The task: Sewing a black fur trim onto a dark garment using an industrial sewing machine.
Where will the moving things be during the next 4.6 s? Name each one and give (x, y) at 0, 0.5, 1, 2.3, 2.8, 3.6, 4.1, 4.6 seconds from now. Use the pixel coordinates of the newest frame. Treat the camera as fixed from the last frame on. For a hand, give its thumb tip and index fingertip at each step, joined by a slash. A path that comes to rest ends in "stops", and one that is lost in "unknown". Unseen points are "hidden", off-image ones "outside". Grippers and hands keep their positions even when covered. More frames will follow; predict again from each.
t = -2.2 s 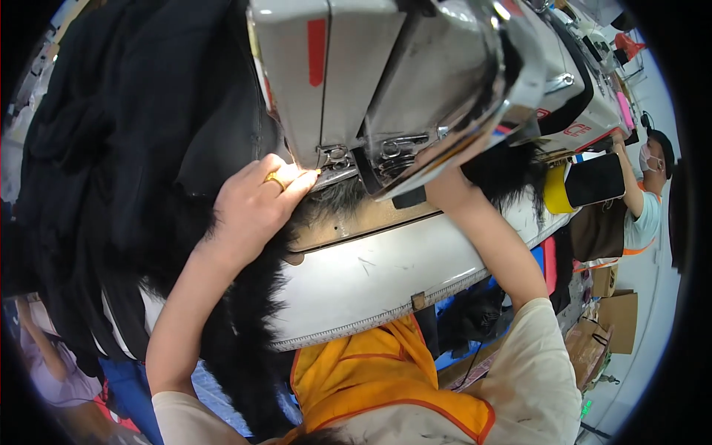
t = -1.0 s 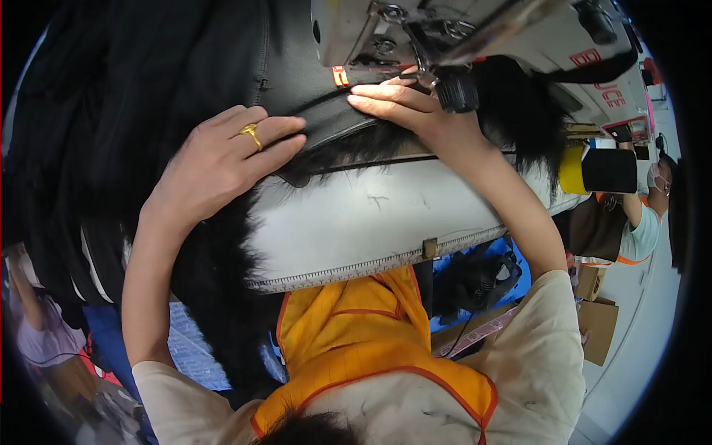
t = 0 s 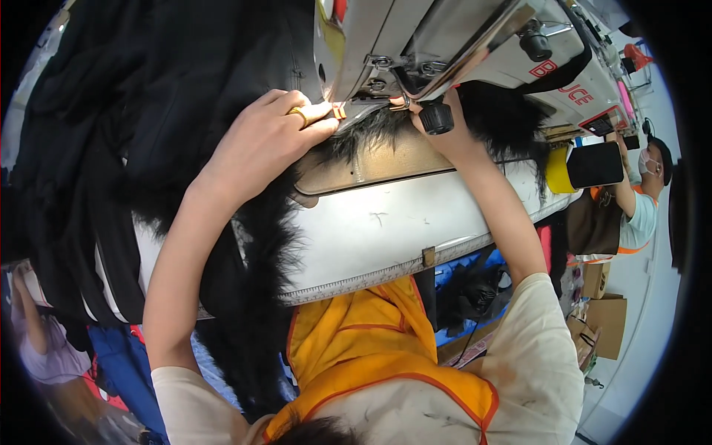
dark garment: (250, 61) (256, 83) (260, 76) (241, 93) (225, 79) (239, 72) (253, 78) (261, 93)
black fur trim: (265, 228) (252, 250) (266, 238) (277, 249) (280, 222) (279, 233) (279, 260) (276, 249)
left hand: (306, 134)/(328, 121) (293, 173)/(313, 157) (300, 158)/(313, 149) (284, 190)/(328, 157) (303, 143)/(328, 128) (293, 146)/(308, 124) (292, 169)/(317, 133) (296, 187)/(313, 164)
right hand: (408, 109)/(409, 110) (404, 147)/(361, 138) (394, 129)/(387, 123) (388, 127)/(392, 128) (396, 106)/(393, 89) (404, 107)/(398, 103) (381, 157)/(349, 134) (377, 144)/(344, 125)

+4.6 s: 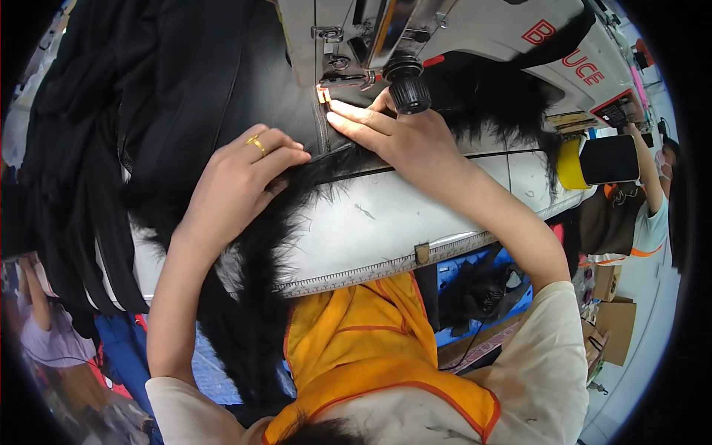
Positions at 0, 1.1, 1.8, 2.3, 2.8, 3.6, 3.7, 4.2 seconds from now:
dark garment: (245, 87) (231, 66) (232, 76) (231, 78) (217, 70) (219, 60) (216, 61) (226, 93)
black fur trim: (261, 245) (271, 227) (267, 249) (267, 236) (269, 206) (275, 208) (273, 213) (262, 243)
left hand: (284, 181)/(299, 157) (292, 134)/(313, 112) (300, 154)/(315, 137) (291, 160)/(302, 149) (294, 135)/(306, 125) (299, 125)/(309, 115) (297, 128)/(311, 116) (266, 187)/(288, 159)
right hand: (371, 135)/(334, 116) (385, 107)/(381, 106) (384, 150)/(343, 131) (359, 163)/(337, 150) (390, 138)/(375, 121) (394, 129)/(376, 108) (393, 129)/(375, 109) (408, 156)/(372, 136)

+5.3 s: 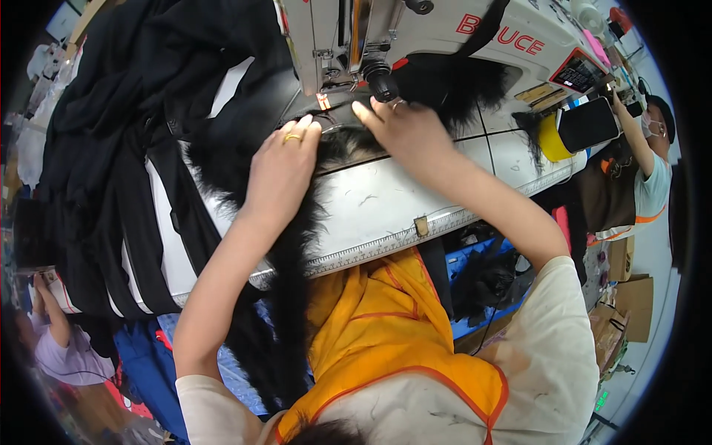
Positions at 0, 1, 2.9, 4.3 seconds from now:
dark garment: (250, 100) (244, 106) (238, 78) (231, 92)
black fur trim: (295, 239) (276, 244) (335, 202) (287, 228)
left hand: (302, 144)/(311, 128) (300, 171)/(309, 151) (260, 168)/(268, 133) (291, 163)/(290, 143)
right hand: (387, 129)/(363, 103) (385, 145)/(349, 124) (439, 130)/(401, 110) (364, 128)/(332, 114)

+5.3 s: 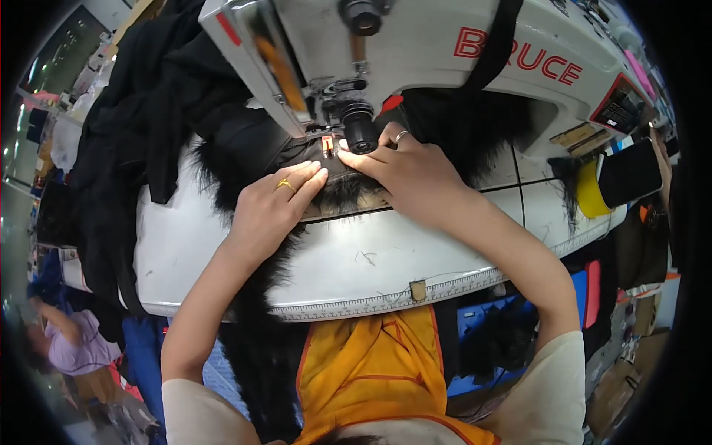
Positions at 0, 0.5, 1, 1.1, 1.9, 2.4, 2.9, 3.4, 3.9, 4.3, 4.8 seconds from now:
dark garment: (247, 136) (261, 132) (271, 119) (268, 118) (268, 125) (266, 126) (269, 129) (275, 101) (270, 96) (270, 109) (271, 117)
black fur trim: (261, 273) (270, 267) (272, 257) (272, 255) (272, 263) (275, 277) (280, 269) (286, 245) (283, 237) (285, 258) (287, 260)
left hand: (301, 194)/(319, 175) (299, 201)/(313, 186) (307, 183)/(326, 161) (305, 183)/(324, 159) (289, 199)/(316, 175) (290, 208)/(309, 172) (296, 205)/(313, 183) (304, 180)/(328, 162) (299, 176)/(321, 155) (298, 188)/(315, 165) (300, 203)/(316, 171)
right hand: (383, 180)/(346, 156) (398, 165)/(365, 150) (403, 159)/(402, 159) (406, 157)/(401, 157) (415, 160)/(376, 143) (401, 173)/(400, 172) (401, 154)/(399, 152) (406, 145)/(394, 140) (405, 134)/(382, 124) (415, 160)/(366, 143) (395, 169)/(361, 150)

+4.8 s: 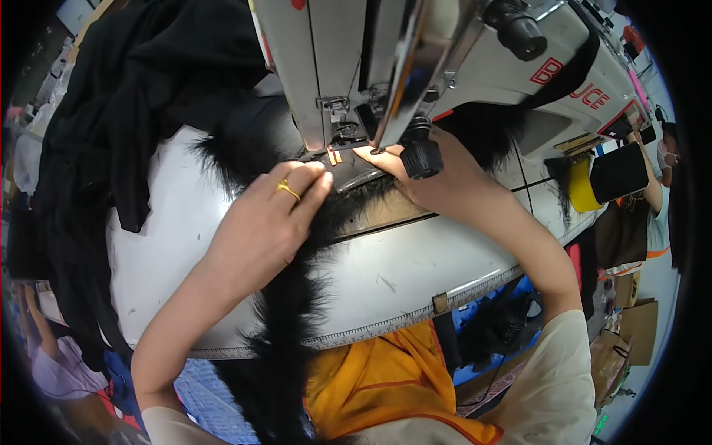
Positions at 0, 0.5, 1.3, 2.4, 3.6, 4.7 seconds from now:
dark garment: (258, 117) (263, 112) (257, 93) (258, 108) (248, 97) (255, 90)
black fur trim: (291, 284) (286, 267) (285, 271) (298, 288) (288, 265) (277, 260)
left hand: (301, 217)/(318, 180) (292, 207)/(315, 179) (303, 192)/(329, 167) (320, 197)/(324, 186) (305, 191)/(328, 172) (296, 180)/(314, 154)
right hand: (398, 172)/(362, 153) (406, 155)/(401, 153) (408, 141)/(395, 130) (419, 178)/(367, 153) (412, 149)/(403, 145) (399, 137)/(390, 133)

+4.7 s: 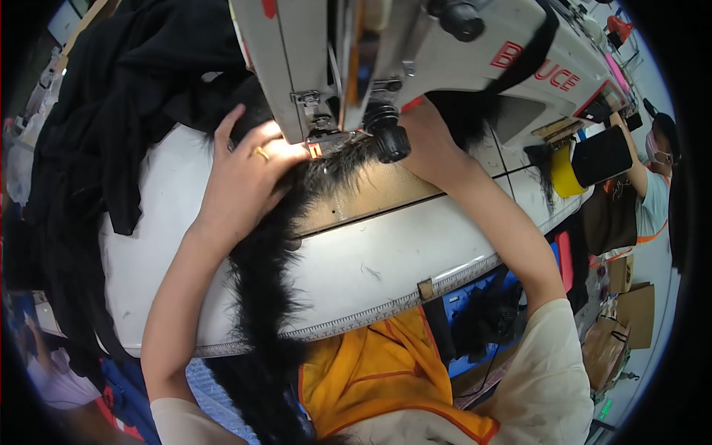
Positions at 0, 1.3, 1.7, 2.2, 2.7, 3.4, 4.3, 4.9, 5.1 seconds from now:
dark garment: (239, 95) (244, 127) (245, 118) (251, 113) (235, 102) (265, 145) (215, 126) stops
black fur trim: (265, 256) (256, 265) (259, 254) (264, 244) (252, 247) (245, 271) (269, 251) (261, 245) (272, 257)
left hand: (280, 179)/(296, 153) (280, 198)/(306, 179) (283, 182)/(306, 167) (287, 175)/(310, 160) (260, 178)/(297, 153) (237, 212)/(275, 184) (288, 181)/(301, 167) (283, 186)/(300, 169) (293, 189)/(311, 169)
right hand: (378, 133)/(369, 130) (371, 192)/(361, 184) (385, 157)/(381, 152) (387, 150)/(382, 145) (389, 158)/(380, 147) (384, 200)/(334, 182) (404, 148)/(378, 133) (386, 179)/(367, 168) (403, 153)/(381, 145)

